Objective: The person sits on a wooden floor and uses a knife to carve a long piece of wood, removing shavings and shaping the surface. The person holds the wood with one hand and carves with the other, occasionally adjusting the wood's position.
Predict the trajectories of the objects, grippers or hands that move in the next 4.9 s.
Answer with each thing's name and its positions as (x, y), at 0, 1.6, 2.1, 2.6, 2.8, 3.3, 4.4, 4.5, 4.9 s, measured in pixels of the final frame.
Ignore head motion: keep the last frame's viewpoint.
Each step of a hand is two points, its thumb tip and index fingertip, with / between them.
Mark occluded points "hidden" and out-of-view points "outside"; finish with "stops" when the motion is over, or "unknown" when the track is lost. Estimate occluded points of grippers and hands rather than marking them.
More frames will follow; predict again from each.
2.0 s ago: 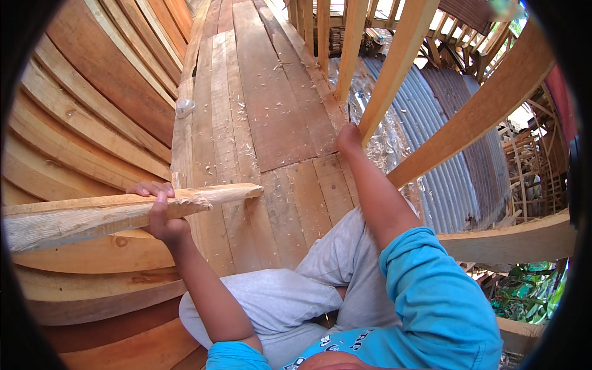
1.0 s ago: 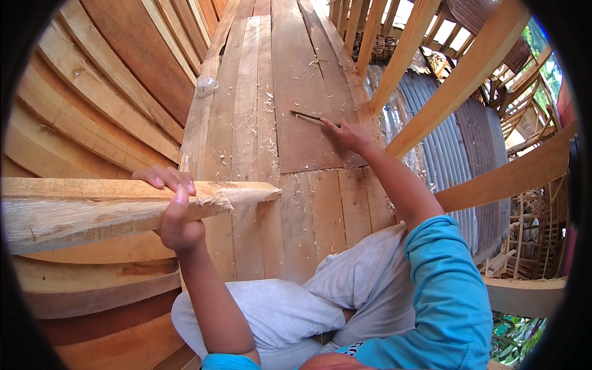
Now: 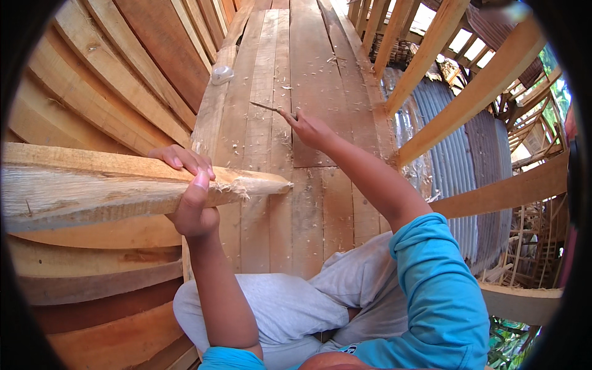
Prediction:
long carved piece of wood: (139, 185) (128, 173) (103, 177) (117, 198) (121, 192) (133, 182) (129, 191) (131, 187) (126, 192)
carving knife: (278, 111) (359, 97) (332, 102) (275, 168) (269, 177) (259, 173) (254, 176) (247, 175) (242, 177)
left hand: (199, 176)/(174, 159) (195, 169)/(174, 156) (186, 172)/(167, 167) (177, 179)/(158, 178) (173, 165)/(159, 171) (177, 156)/(168, 152) (169, 166)/(162, 166) stops
right hand: (303, 124)/(286, 106) (370, 120)/(369, 99) (333, 135)/(330, 140) (282, 185)/(284, 186) (280, 188)/(281, 190) (271, 183)/(275, 192) (261, 184)/(267, 197) stops

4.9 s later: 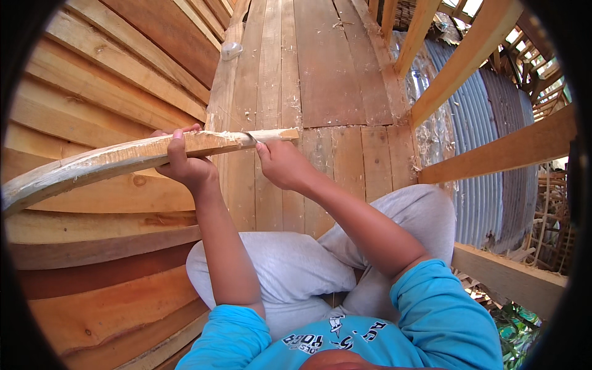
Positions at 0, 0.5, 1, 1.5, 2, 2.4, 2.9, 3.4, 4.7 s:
carving knife: (252, 138) (283, 131) (280, 131) (289, 131) (281, 132) (285, 136) (278, 133) (271, 133) (282, 132)
left hand: (177, 129)/(171, 132) (186, 128)/(172, 129) (183, 128)/(172, 130) (181, 130)/(173, 133) (182, 130)/(168, 130) (184, 135)/(171, 131) (191, 138)/(176, 131) (186, 136)/(174, 132) (184, 129)/(173, 130)
right hand: (267, 143)/(275, 156) (280, 139)/(286, 153) (286, 141)/(291, 151) (291, 142)/(298, 154) (283, 141)/(291, 154) (286, 140)/(296, 152) (283, 141)/(294, 156) (278, 144)/(287, 160) (288, 141)/(299, 156)

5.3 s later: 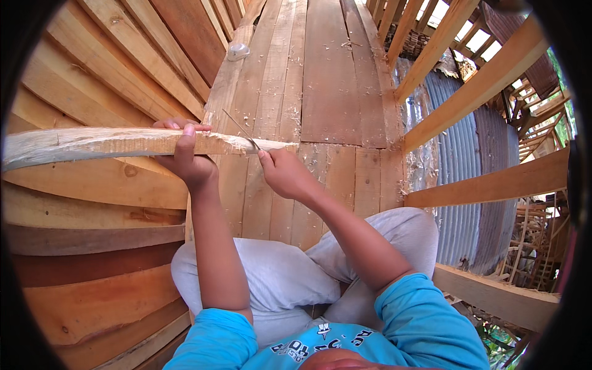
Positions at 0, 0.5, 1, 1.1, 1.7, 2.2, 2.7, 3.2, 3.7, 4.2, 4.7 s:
carving knife: (251, 141) (280, 140) (303, 147) (298, 148) (258, 143) (251, 144) (248, 143) (250, 143) (265, 139) (283, 142) (300, 149)
left hand: (189, 126)/(177, 124) (191, 125)/(179, 119) (192, 123)/(180, 118) (191, 125)/(180, 121) (190, 128)/(176, 123) (190, 135)/(177, 125) (192, 139)/(178, 126) (190, 135)/(178, 123) (189, 128)/(176, 123) stops
right hand: (272, 151)/(277, 168) (285, 149)/(291, 165) (297, 153)/(302, 166) (296, 154)/(301, 165) (272, 155)/(282, 174) (267, 156)/(276, 172) (265, 155)/(271, 171) (266, 153)/(273, 173) (276, 152)/(281, 167) (286, 152)/(291, 165) (295, 152)/(299, 166)

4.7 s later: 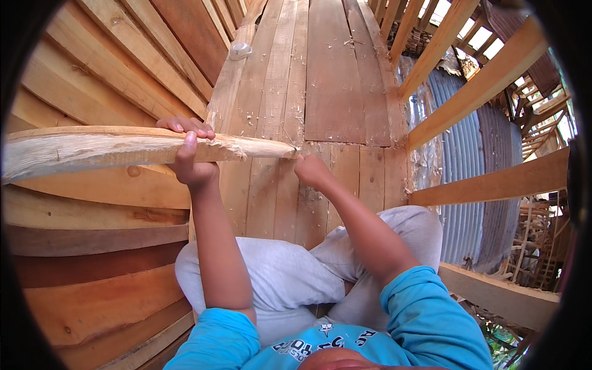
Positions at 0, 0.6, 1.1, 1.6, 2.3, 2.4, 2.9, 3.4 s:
carving knife: (297, 151) (279, 145) (278, 149) (269, 148) (282, 147) (301, 159) (296, 160) (286, 154)
left hand: (189, 135)/(177, 128) (184, 129)/(172, 130) (183, 133)/(171, 130) (186, 133)/(174, 130) (188, 132)/(176, 127) (188, 131)/(176, 127) (183, 128)/(173, 127) (173, 113)/(166, 120)
right hand: (293, 155)/(297, 168) (278, 154)/(284, 170) (280, 156)/(286, 170) (282, 155)/(290, 168) (297, 161)/(303, 170) (301, 162)/(306, 171) (294, 160)/(303, 171) (285, 163)/(296, 176)

